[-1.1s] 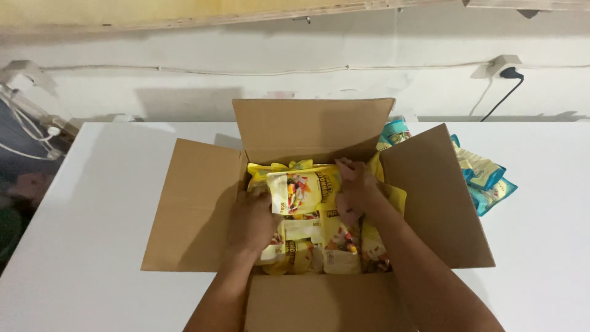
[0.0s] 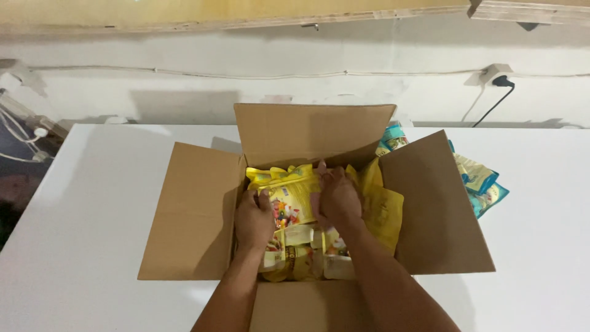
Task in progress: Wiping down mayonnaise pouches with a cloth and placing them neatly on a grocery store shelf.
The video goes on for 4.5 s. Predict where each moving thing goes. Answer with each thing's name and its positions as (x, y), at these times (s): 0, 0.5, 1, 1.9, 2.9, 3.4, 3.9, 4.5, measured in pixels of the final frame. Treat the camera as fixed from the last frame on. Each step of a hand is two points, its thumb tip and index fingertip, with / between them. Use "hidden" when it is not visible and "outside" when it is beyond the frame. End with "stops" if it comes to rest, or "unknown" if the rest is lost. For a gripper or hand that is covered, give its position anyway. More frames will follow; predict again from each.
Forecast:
yellow sweet mayonnaise pouch: (295, 200) (298, 203) (304, 205) (328, 178) outside outside outside outside
pink cloth: (319, 198) (330, 207) (337, 230) (352, 259) (337, 15) (327, 12) outside (330, 201)
left hand: (265, 192)/(261, 195) (264, 191)/(262, 197) (305, 214)/(308, 179) (330, 131)/(339, 135) outside outside unknown
right hand: (317, 183)/(320, 177) (339, 204)/(341, 191) (337, 191)/(329, 195) (333, 212)/(329, 198) outside outside outside (333, 216)/(340, 191)

